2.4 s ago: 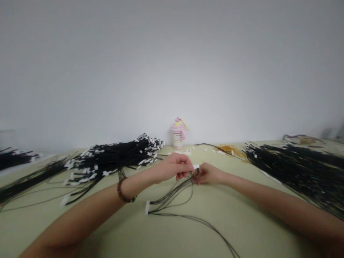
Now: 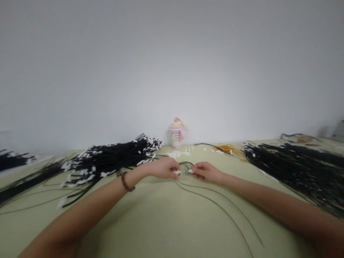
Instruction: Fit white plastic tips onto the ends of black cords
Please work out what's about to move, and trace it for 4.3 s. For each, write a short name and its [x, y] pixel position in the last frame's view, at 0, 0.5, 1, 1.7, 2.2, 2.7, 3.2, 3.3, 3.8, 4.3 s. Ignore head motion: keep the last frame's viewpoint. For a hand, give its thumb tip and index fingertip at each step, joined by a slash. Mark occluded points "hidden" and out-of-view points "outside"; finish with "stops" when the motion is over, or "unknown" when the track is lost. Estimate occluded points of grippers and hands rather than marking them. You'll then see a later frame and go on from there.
black cord harness with white plastic tips: [185, 168] [188, 176] [188, 178] [188, 178] [189, 175] [187, 172] stops
left hand: [179, 179]/[175, 178] [189, 177]/[192, 181] [189, 177]/[195, 180] [190, 176]/[194, 180] [190, 174]/[188, 174] [189, 170]/[187, 172] [189, 168]/[186, 171] [189, 168]/[186, 171] [190, 169]/[187, 172] [188, 172]/[187, 173]
right hand: [192, 170]/[193, 175] [192, 166]/[195, 177] [191, 167]/[195, 178] [191, 168]/[194, 181] [195, 164]/[194, 167] [187, 180]/[190, 189] [191, 178]/[193, 182] [190, 177]/[193, 182] [195, 185]/[192, 187] [226, 128]/[223, 126]

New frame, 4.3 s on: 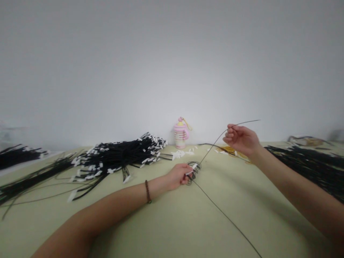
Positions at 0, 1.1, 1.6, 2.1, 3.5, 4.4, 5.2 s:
right hand: [233, 128]/[230, 127] [201, 178]/[207, 183] [201, 179]/[208, 184] [201, 179]/[208, 185] [198, 178]/[198, 184] [198, 176]/[198, 181] [195, 179]/[199, 186]

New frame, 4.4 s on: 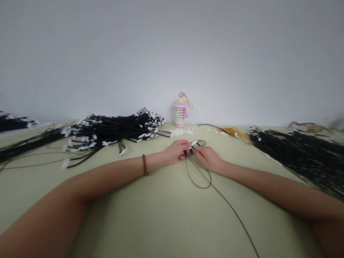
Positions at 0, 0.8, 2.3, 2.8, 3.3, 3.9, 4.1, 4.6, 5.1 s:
left hand: [193, 147]/[191, 148] [192, 145]/[190, 148] [187, 145]/[187, 148] [188, 143]/[187, 148] [187, 142]/[186, 147] [192, 146]/[191, 151] stops
right hand: [196, 152]/[196, 157] [192, 154]/[196, 161] [191, 166]/[182, 155] [209, 132]/[205, 135] [211, 134]/[207, 138] [194, 152]/[194, 160] stops

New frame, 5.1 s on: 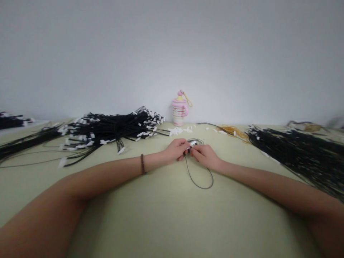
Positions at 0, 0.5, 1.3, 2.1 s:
right hand: [193, 151]/[195, 158] [193, 152]/[194, 159] [195, 149]/[194, 157] [195, 151]/[190, 149]

